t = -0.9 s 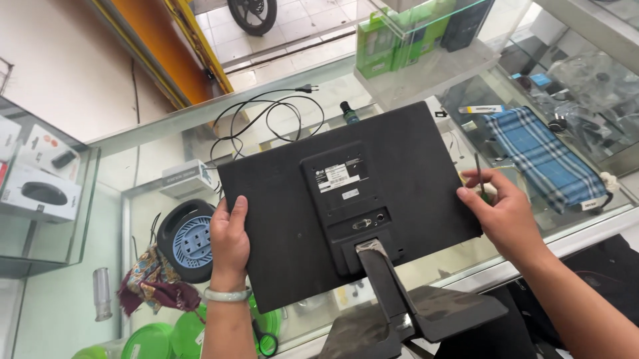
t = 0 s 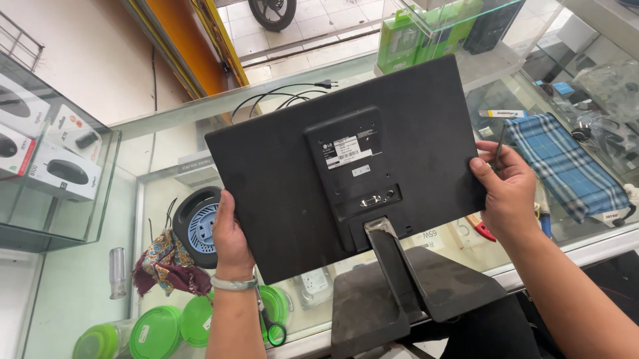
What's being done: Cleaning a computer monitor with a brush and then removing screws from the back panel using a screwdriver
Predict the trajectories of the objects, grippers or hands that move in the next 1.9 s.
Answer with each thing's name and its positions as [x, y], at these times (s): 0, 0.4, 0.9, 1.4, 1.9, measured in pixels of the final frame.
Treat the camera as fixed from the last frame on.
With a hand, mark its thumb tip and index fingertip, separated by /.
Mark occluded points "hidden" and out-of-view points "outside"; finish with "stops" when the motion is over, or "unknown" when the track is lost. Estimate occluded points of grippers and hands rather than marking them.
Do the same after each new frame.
black LG monitor with stand: [351, 172] [347, 172] [342, 168] [339, 154] [336, 173]
thin black stick tool: [499, 146] [487, 146] [492, 142] [493, 116] [448, 127]
left hand: [224, 193]/[243, 175] [231, 190]/[245, 172] [219, 196]/[233, 178] [207, 215]/[209, 178] [231, 189]/[243, 181]
right hand: [475, 159]/[478, 146] [463, 157]/[468, 147] [465, 154]/[469, 144] [468, 134]/[475, 116] [428, 143]/[431, 137]

